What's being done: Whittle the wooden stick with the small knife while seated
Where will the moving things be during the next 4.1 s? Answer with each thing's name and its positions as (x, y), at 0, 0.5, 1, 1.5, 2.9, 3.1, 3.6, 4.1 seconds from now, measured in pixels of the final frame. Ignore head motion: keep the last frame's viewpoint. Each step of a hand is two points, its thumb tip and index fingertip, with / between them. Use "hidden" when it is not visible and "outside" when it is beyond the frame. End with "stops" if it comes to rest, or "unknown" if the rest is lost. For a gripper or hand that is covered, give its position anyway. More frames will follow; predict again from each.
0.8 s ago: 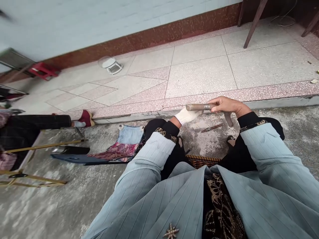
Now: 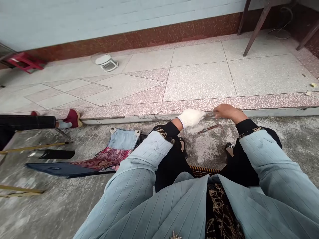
forked wooden stick wrapped with wire: (216, 114) (220, 100) (217, 104) (214, 122) (219, 104) (220, 104) (213, 126) (222, 105)
left hand: (203, 118)/(202, 117) (208, 115)/(207, 116) (203, 112)/(202, 113) (207, 119)/(206, 120) (208, 121)/(208, 123) (208, 122)/(208, 123) (206, 116)/(204, 117) (209, 123)/(207, 122)
right hand: (215, 117)/(214, 116) (215, 101)/(214, 101) (214, 108)/(212, 108) (216, 125)/(215, 125) (216, 102)/(216, 104) (216, 104)/(215, 105) (216, 129)/(213, 130) (218, 108)/(219, 106)

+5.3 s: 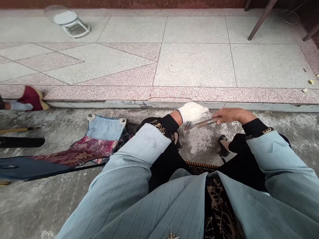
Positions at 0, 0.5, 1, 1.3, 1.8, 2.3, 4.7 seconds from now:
forked wooden stick wrapped with wire: (214, 121) (226, 91) (214, 122) (219, 109) (219, 113) (224, 99) (232, 97)
left hand: (206, 114)/(203, 113) (208, 114)/(207, 115) (205, 108)/(204, 108) (203, 106)/(202, 107) (207, 109)/(206, 108) (207, 108)/(203, 110) (207, 101)/(210, 103)
right hand: (217, 123)/(214, 123) (222, 94)/(220, 93) (217, 125)/(213, 123) (220, 114)/(211, 110) (222, 116)/(218, 115) (223, 106)/(217, 102) (231, 104)/(222, 99)

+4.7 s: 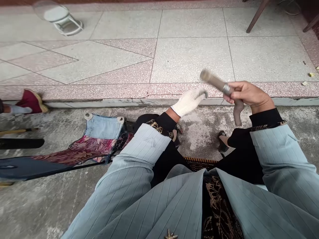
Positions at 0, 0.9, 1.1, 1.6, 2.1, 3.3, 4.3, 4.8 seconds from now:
forked wooden stick wrapped with wire: (228, 91) (213, 116) (225, 87) (228, 86) (218, 107) (214, 117) (213, 120) (227, 87)
left hand: (203, 96)/(207, 99) (201, 98)/(202, 101) (202, 101)/(199, 107) (214, 113)/(211, 117) (206, 103)/(205, 108) (202, 101)/(202, 104) (204, 104)/(205, 106) (213, 113)/(213, 117)
right hand: (227, 97)/(219, 93) (218, 121)/(213, 116) (222, 94)/(218, 94) (224, 89)/(223, 87) (221, 111)/(216, 110) (218, 118)/(214, 114) (219, 123)/(214, 124) (223, 91)/(223, 90)

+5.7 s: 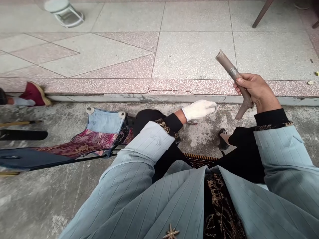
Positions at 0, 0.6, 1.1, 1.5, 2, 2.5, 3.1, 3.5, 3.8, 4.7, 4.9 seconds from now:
forked wooden stick wrapped with wire: (237, 78) (223, 99) (236, 81) (226, 91) (236, 79) (225, 94) (235, 78) (222, 102) (220, 111) (212, 119) (221, 103)
left hand: (215, 110)/(214, 114) (209, 107)/(209, 110) (211, 106)/(212, 110) (213, 111)/(213, 114) (207, 101)/(208, 107) (207, 102)/(208, 106) (218, 112)/(216, 117) (210, 108)/(210, 113) (202, 98)/(203, 102) stops
right hand: (235, 79)/(236, 82) (223, 103)/(222, 101) (233, 85)/(231, 88) (225, 96)/(225, 94) (235, 84)/(235, 86) (222, 100)/(223, 97) (232, 79)/(233, 82) (219, 107)/(220, 104) (223, 115)/(219, 110) (217, 121)/(215, 117) (223, 109)/(218, 106)

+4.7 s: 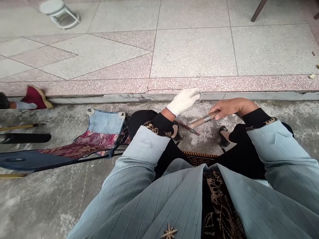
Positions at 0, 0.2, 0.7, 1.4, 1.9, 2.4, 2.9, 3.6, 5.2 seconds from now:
forked wooden stick wrapped with wire: (211, 117) (218, 100) (221, 89) (227, 76) (219, 109) (228, 77) (223, 93) (223, 81) (216, 107)
left hand: (199, 96)/(201, 99) (197, 97)/(200, 100) (208, 111)/(208, 114) (207, 104)/(208, 109) (205, 106)/(206, 109) (208, 104)/(209, 109) (208, 104)/(211, 95) (198, 86)/(203, 89) (197, 80)/(205, 76)
right hand: (216, 118)/(213, 114) (221, 106)/(216, 103) (220, 95)/(222, 96) (226, 81)/(225, 83) (222, 112)/(219, 110) (226, 79)/(225, 79) (223, 98)/(222, 96) (225, 86)/(219, 84) (223, 110)/(216, 108)

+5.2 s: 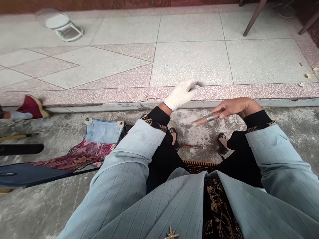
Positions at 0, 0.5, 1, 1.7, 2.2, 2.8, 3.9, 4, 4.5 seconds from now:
forked wooden stick wrapped with wire: (214, 116) (225, 64) (212, 110) (228, 81) (223, 99) (226, 82) (229, 78) (226, 83) (215, 112)
left hand: (196, 92)/(203, 88) (192, 79)/(195, 68) (199, 90)/(207, 84) (206, 88)/(210, 81) unknown
right hand: (222, 119)/(214, 117) (226, 64)/(220, 63) (214, 111)/(209, 109) (225, 83)/(223, 79) (227, 103)/(213, 98) (224, 85)/(223, 81) (225, 80)/(226, 80) (223, 85)/(222, 84) (224, 114)/(214, 113)

